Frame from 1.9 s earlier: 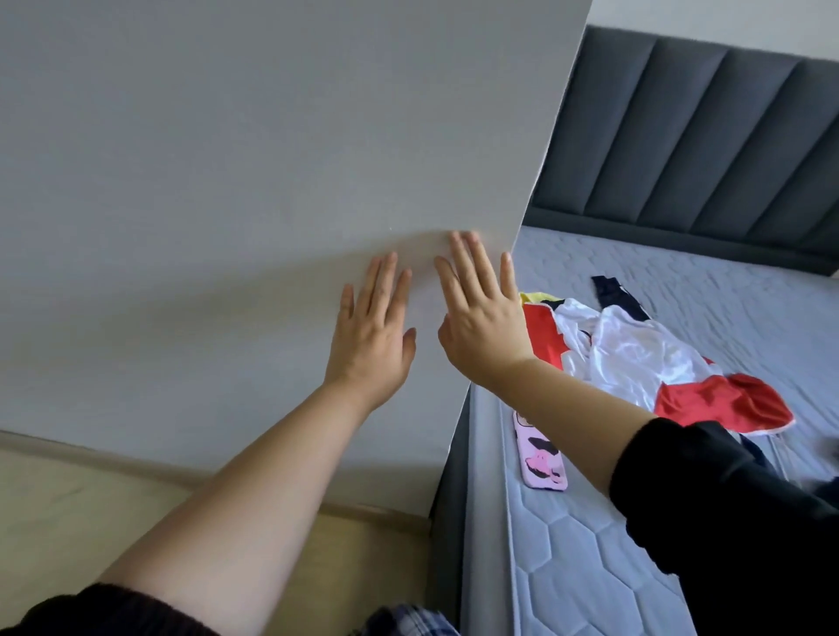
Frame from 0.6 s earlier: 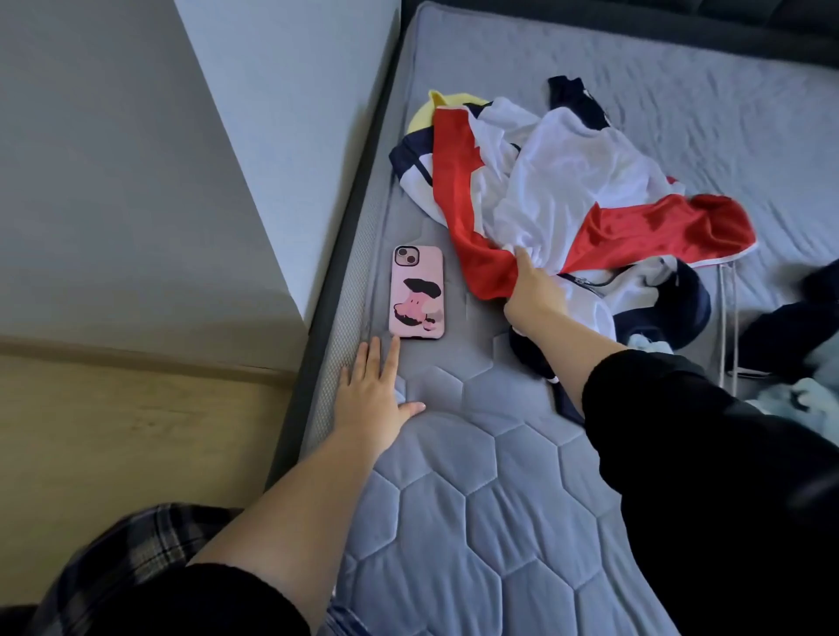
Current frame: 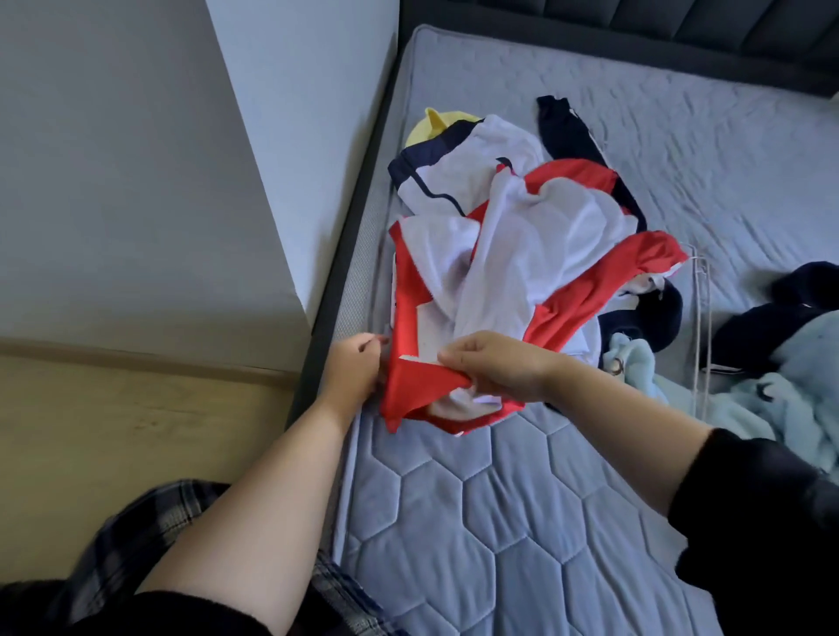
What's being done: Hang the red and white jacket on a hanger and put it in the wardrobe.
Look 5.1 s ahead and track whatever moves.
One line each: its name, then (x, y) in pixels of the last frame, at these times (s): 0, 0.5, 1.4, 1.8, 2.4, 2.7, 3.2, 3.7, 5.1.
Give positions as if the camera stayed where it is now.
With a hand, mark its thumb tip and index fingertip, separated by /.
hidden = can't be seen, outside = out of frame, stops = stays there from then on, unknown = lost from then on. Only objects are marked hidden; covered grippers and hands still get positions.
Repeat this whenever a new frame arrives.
red and white zip-up jacket: (524, 282) (490, 305) (491, 358) (491, 361) (514, 350) (508, 353) (501, 381) (362, 356) outside
left hand: (377, 341)/(394, 349) (349, 354)/(358, 355) (360, 386)/(362, 344) (438, 406)/(434, 360) (330, 393)/(321, 374) (345, 377)/(336, 386) (368, 371)/(366, 381) (129, 216)/(150, 232) unknown
right hand: (434, 362)/(449, 385) (480, 359)/(471, 352) (542, 477)/(570, 451) (537, 386)/(542, 371) (440, 370)/(413, 332) (457, 389)/(452, 381) (407, 342)/(398, 339) (226, 168)/(246, 173) unknown

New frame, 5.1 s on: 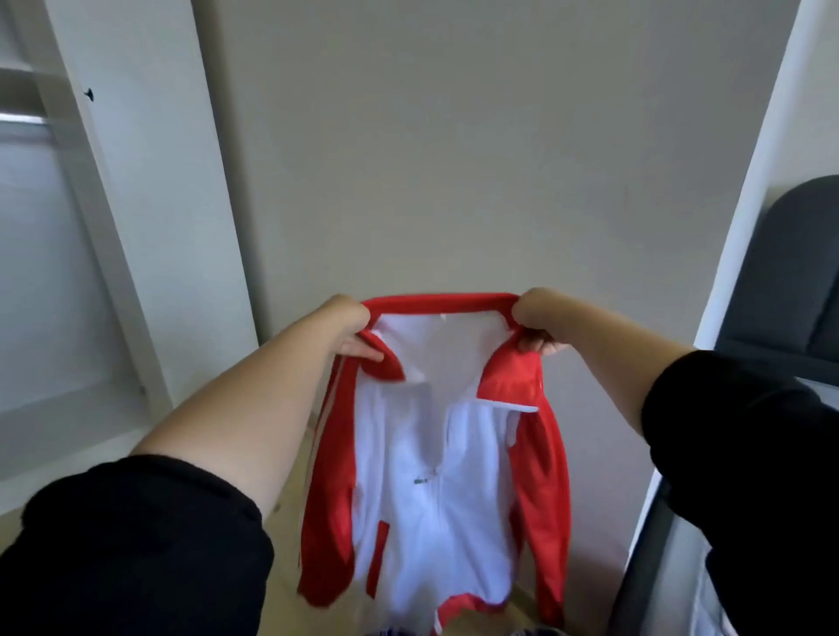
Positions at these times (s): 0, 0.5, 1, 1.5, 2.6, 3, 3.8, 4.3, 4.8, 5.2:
red and white zip-up jacket: (437, 452) (483, 462) (512, 428) outside outside outside outside stops
left hand: (358, 324)/(372, 327) (411, 339)/(414, 328) (429, 264)/(431, 261) outside (728, 553)/(728, 554) outside/(813, 585) outside outside outside outside
right hand: (527, 314)/(520, 333) (554, 340)/(554, 336) (653, 266)/(657, 276) unknown

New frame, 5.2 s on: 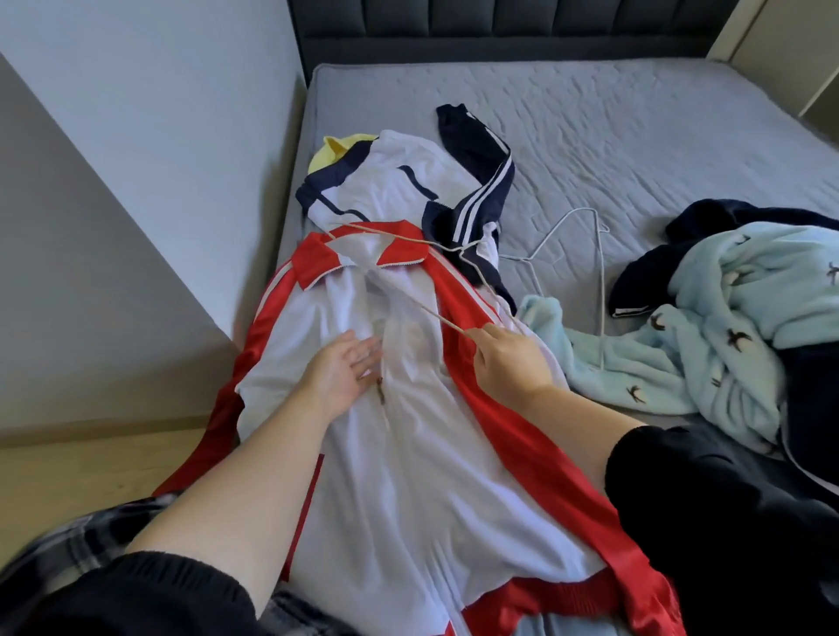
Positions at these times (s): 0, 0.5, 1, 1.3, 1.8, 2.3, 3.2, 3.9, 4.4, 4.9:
red and white zip-up jacket: (406, 426) (406, 426) (406, 426) (406, 426) (406, 426) (406, 426) (406, 426) (406, 426) (396, 410) (397, 409)
white wire hanger: (433, 275) (435, 290) (511, 278) (377, 256) (369, 306) (411, 314) (373, 254) (399, 291) (394, 335) (411, 285)
left hand: (360, 341)/(362, 337) (380, 367)/(365, 344) (385, 387)/(388, 361) (355, 364)/(357, 343) (241, 325)/(264, 330) (307, 345)/(327, 360) (304, 312)/(322, 330) (327, 334)/(332, 348) (302, 287)/(256, 263) (272, 312)/(280, 310)
right hand: (485, 352)/(474, 345) (498, 319)/(494, 318) (533, 340)/(532, 332) (482, 317)/(471, 322) (487, 306)/(473, 285) (442, 265)/(444, 271) (381, 197)/(391, 186) (411, 252)/(418, 241) (367, 279)/(372, 277) (427, 238)/(430, 231)

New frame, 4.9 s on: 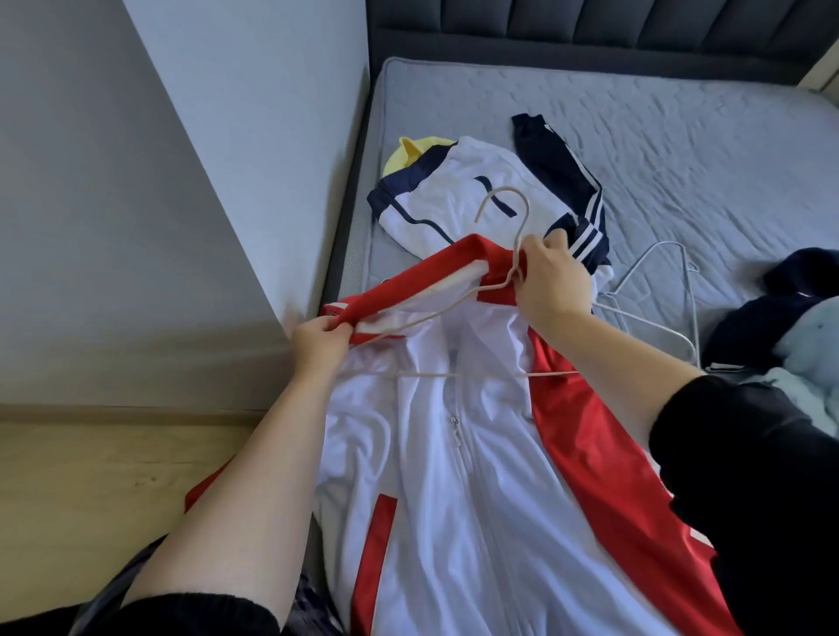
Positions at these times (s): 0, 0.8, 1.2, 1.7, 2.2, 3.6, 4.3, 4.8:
white wire hanger: (511, 321) (532, 287) (480, 306) (447, 301) (387, 311) (364, 302) (373, 336) (375, 328)
left hand: (345, 327)/(354, 326) (332, 315)/(339, 327) (408, 307)/(401, 332) (385, 304)/(384, 283) (337, 311)/(342, 311) (311, 303)/(319, 289) (307, 333)/(319, 332) (353, 340)/(361, 338)
right hand: (529, 269)/(532, 261) (545, 224)/(560, 257) (469, 256)/(488, 278) (438, 267)/(440, 261) (500, 283)/(490, 271) (435, 368)/(439, 369) (570, 261)/(558, 249) (386, 286)/(388, 294)

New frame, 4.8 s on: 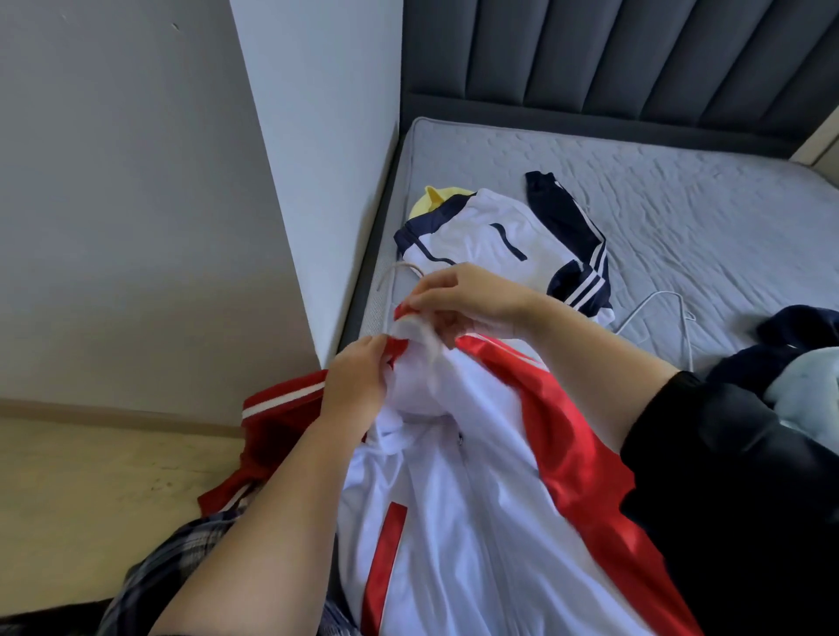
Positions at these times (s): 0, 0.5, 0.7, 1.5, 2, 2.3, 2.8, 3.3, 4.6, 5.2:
red and white zip-up jacket: (465, 472) (458, 466) (416, 426) hidden hidden outside outside outside outside outside
white wire hanger: (400, 348) (413, 329) (385, 255) hidden hidden hidden hidden hidden outside outside
left hand: (381, 356)/(387, 355) (375, 309)/(379, 317) (338, 217)/(338, 220) unknown
right hand: (417, 309)/(418, 315) (462, 296)/(476, 304) (452, 230)/(453, 240) unknown

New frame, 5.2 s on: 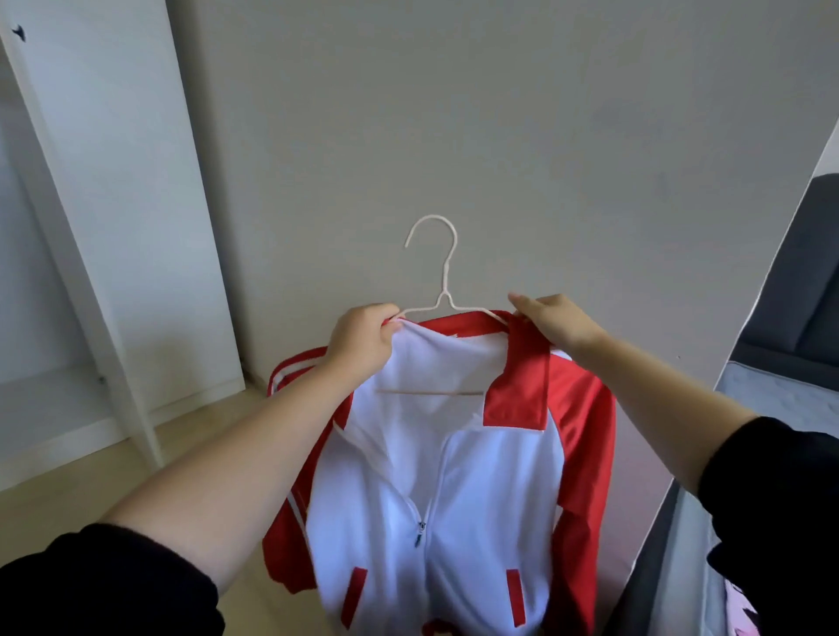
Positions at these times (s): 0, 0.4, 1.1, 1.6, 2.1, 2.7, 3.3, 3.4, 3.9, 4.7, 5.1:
red and white zip-up jacket: (439, 485) (453, 505) (452, 496) (460, 491) (480, 489) (469, 500) (471, 490) (473, 484) (480, 484) (486, 472) (469, 471)
white wire hanger: (443, 338) (473, 374) (487, 354) (486, 346) (479, 354) (484, 355) (488, 350) (490, 344) (488, 341) (492, 321) (493, 336)
left hand: (392, 320)/(381, 336) (431, 329)/(438, 326) (440, 336)/(418, 342) (437, 331)/(422, 321) (439, 349)/(425, 356) (437, 346)/(418, 359) (442, 339)/(419, 352) (444, 330)/(422, 343) (428, 332)/(403, 346) (430, 324)/(410, 337) (429, 335)/(415, 344)
right hand: (506, 297)/(515, 328) (483, 354)/(490, 356) (521, 308)/(513, 312) (520, 329)/(530, 342) (508, 341)/(517, 357) (556, 346)/(561, 345) (536, 327)/(539, 334) (529, 323)/(532, 334) (532, 315)/(538, 338) (578, 330)/(587, 348) (530, 390)/(529, 387)

